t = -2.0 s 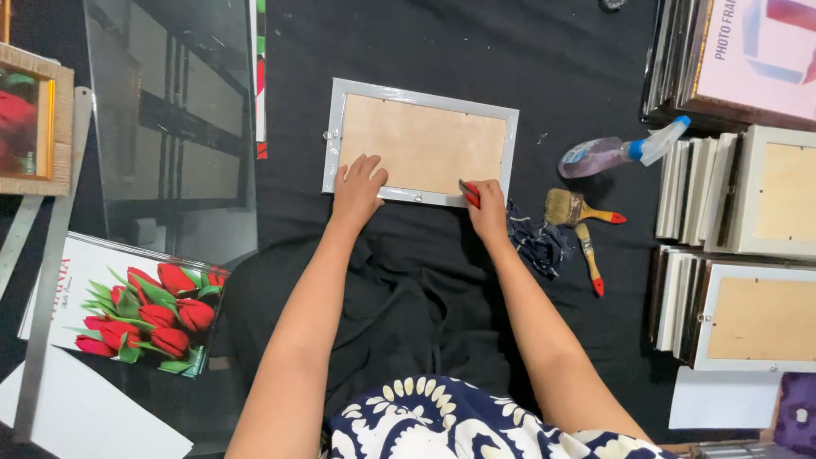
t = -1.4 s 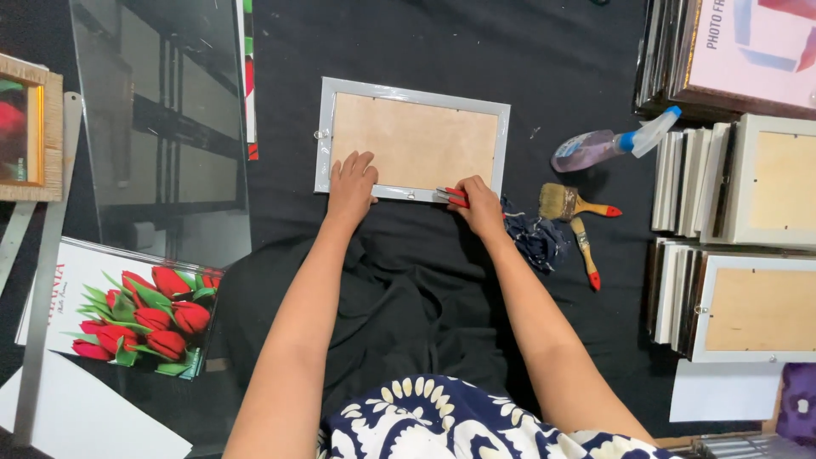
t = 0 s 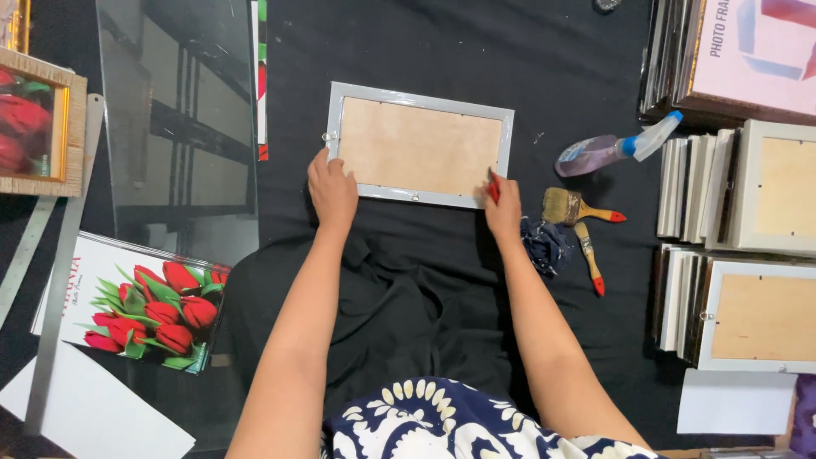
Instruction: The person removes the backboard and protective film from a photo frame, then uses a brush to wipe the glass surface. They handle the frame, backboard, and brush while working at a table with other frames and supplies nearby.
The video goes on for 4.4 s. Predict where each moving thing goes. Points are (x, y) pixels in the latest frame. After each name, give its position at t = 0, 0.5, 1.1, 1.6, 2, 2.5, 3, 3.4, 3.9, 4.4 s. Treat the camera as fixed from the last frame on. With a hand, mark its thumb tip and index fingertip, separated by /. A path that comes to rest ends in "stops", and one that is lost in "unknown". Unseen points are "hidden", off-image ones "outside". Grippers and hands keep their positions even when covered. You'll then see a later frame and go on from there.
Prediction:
tan wooden backboard: (418, 147) (417, 146) (415, 143) (417, 144) (416, 141) (417, 141) (414, 142) (417, 139) (414, 133) (518, 105)
red utility knife: (493, 190) (500, 195) (495, 196) (503, 194) (501, 195) (479, 202) (488, 198) (505, 192) (505, 190) (510, 211)
left hand: (350, 176)/(339, 165) (332, 178)/(336, 169) (332, 171)/(335, 167) (343, 160)/(340, 163) (335, 153)/(340, 153) (335, 153)/(340, 157) (335, 154)/(343, 159) (331, 152)/(342, 156) (319, 140)/(328, 142) (325, 153)/(305, 146)
right hand: (483, 189)/(491, 178) (490, 202)/(491, 189) (491, 206)/(491, 185) (491, 192)/(495, 178) (488, 189)/(494, 176) (470, 198)/(474, 191) (467, 198)/(489, 186) (490, 186)/(501, 179) (492, 163)/(498, 154) (513, 184)/(525, 185)

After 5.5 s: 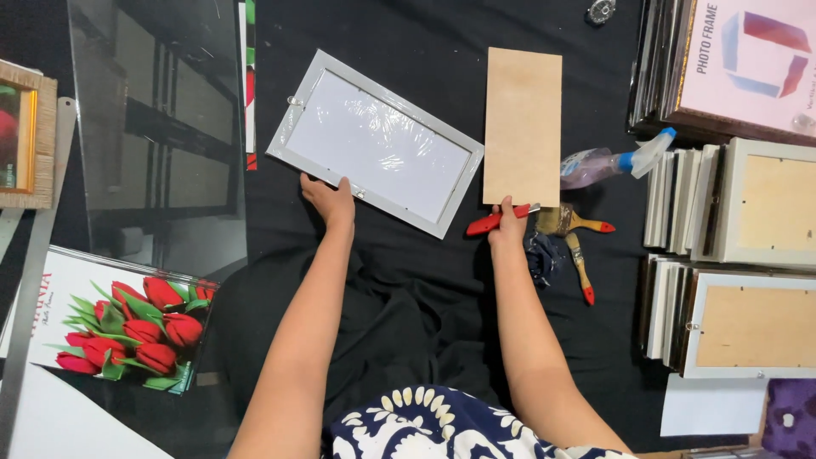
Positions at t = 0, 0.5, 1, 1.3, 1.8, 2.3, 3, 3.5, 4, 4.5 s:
light gray photo frame: (376, 144) (372, 146) (416, 139) (431, 143) (424, 143) (420, 142) (436, 143) stops
tan wooden backboard: (523, 128) (536, 131) (504, 124) (419, 114) (333, 130) stops
red utility knife: (498, 219) (501, 227) (482, 231) (416, 225) (495, 207) (488, 210) (514, 207) (521, 223) stops
clear plastic film: (376, 143) (370, 142) (414, 132) (421, 135) (432, 139) (432, 139) (432, 139) (432, 139) (478, 30) outside
white paper sheet: (376, 145) (372, 147) (417, 139) (422, 140) (430, 143) stops
left hand: (345, 182)/(303, 176) (345, 176)/(295, 148) (376, 132)/(358, 83) (359, 98)/(373, 116) (285, 159)/(274, 128) (385, 221)/(356, 174) (401, 214)/(374, 177) (402, 202)/(398, 200) (390, 180)/(366, 153) (399, 183)/(364, 153)
right hand: (508, 193)/(520, 197) (512, 201)/(521, 206) (485, 205)/(491, 208) (412, 199)/(419, 197) (486, 203)/(490, 199) (476, 205)/(478, 204) (505, 217)/(521, 197) (446, 206)/(447, 192) (517, 21)/(515, 9) outside

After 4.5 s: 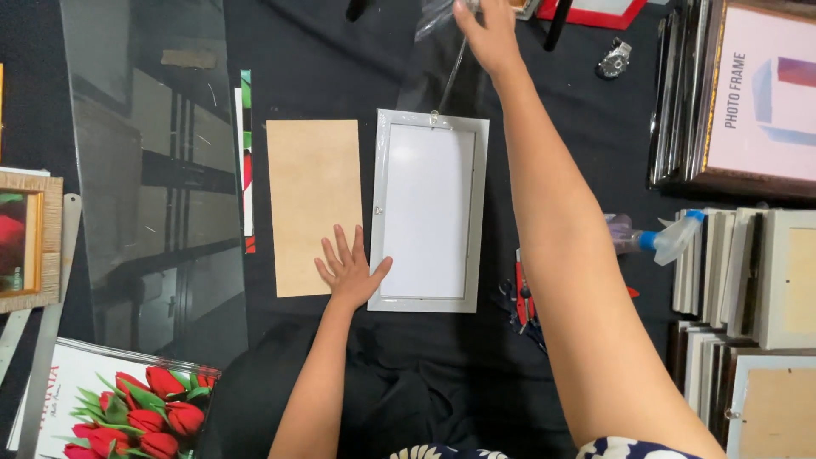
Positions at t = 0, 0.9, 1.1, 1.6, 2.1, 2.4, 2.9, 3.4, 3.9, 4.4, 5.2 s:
clear plastic film: (442, 51) (436, 109) stops
white paper sheet: (427, 212) (427, 212) (427, 212) (427, 212) (427, 212) (425, 208) (426, 215) (430, 242) (228, 309) outside outside
left hand: (391, 259)/(356, 226) (387, 292)/(354, 229) (386, 293)/(354, 228) (389, 286)/(355, 227) (389, 282)/(355, 227) (389, 280)/(354, 225) (376, 248)/(353, 225) (366, 276)/(361, 263) (191, 395)/(181, 372) outside outside
right hand: (459, 11)/outside (457, 298)/(477, 266) (453, 295)/(475, 265) (453, 286)/(470, 262) (458, 255)/(484, 231) (461, 225)/(468, 225) (463, 239)/(470, 234) (464, 270)/(469, 264) (308, 331)/(315, 312) (193, 441)/(188, 413) (169, 430)/(168, 420)

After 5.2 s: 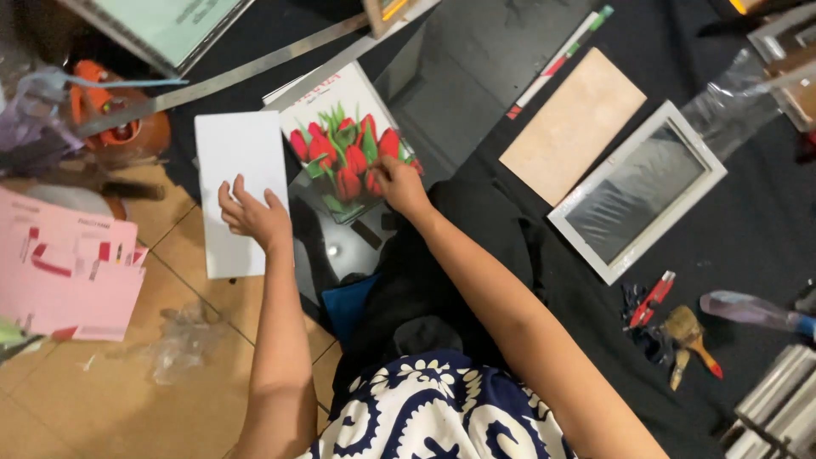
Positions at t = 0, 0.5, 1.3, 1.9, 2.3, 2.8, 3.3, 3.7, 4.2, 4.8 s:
white paper sheet: (245, 194) (242, 165) stops
wide paintbrush with red-tipped handle: (692, 338) (692, 338) (692, 338) (678, 337) (688, 342) (629, 231) (643, 251) (643, 250) (697, 259) (633, 210)
left hand: (269, 194)/(242, 180) (591, 171)/(604, 161) (550, 225)/(553, 197) (545, 231)/(552, 192) (541, 231)/(546, 196) (538, 215)/(546, 200) (543, 217)/(558, 190) (545, 219)/(558, 190) (549, 220)/(561, 191) (552, 216)/(570, 191)
right hand: (373, 174)/(372, 169) (609, 219)/(608, 212) (598, 274)/(605, 272) (687, 342)/(678, 381) (695, 344)/(688, 346) (604, 227)/(603, 228) (625, 248)/(626, 253) (626, 246)/(623, 253) (664, 251)/(662, 258) (613, 210)/(616, 210)

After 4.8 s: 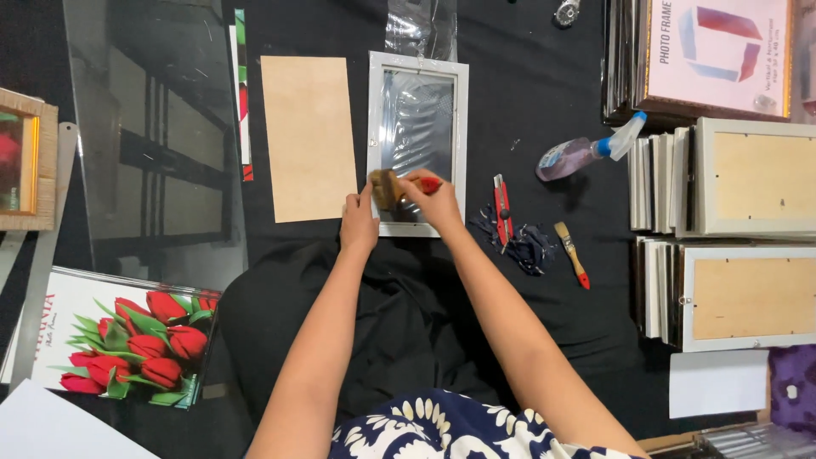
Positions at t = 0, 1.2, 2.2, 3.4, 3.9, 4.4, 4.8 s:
wide paintbrush with red-tipped handle: (403, 187) (411, 158) (445, 70) (446, 130) (472, 141) (467, 116) (464, 125)
right hand: (407, 178)/(411, 175) (419, 146)/(417, 143) (456, 61)/(457, 62) (453, 131)/(454, 125) (465, 150)/(465, 145) (471, 117)/(471, 114) (469, 120)/(471, 123)

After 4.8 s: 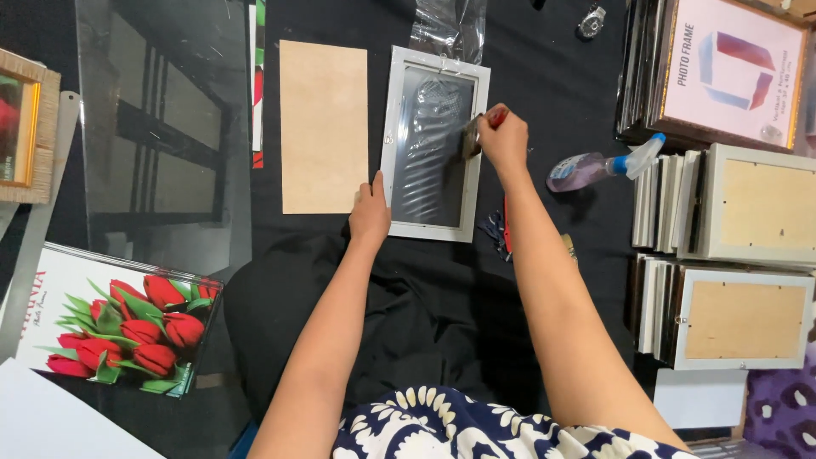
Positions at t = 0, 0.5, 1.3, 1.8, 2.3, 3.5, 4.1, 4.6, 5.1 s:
wide paintbrush with red-tipped handle: (483, 129) (483, 159) (473, 201) (445, 211) (473, 195) (471, 192) (417, 171) (471, 131) (480, 76)
left hand: (385, 208)/(377, 176) (384, 209)/(376, 177) (385, 208)/(376, 176) (378, 208)/(377, 178) (374, 208)/(376, 180) (371, 199)/(361, 169) (374, 167)/(359, 144) (388, 178)/(357, 142) (388, 178)/(356, 141)
right hand: (486, 123)/(488, 126) (486, 147)/(487, 153) (479, 198)/(480, 200) (446, 202)/(448, 203) (462, 197)/(466, 195) (454, 196)/(461, 191) (423, 166)/(426, 161) (472, 128)/(471, 125) (470, 71)/(475, 71)

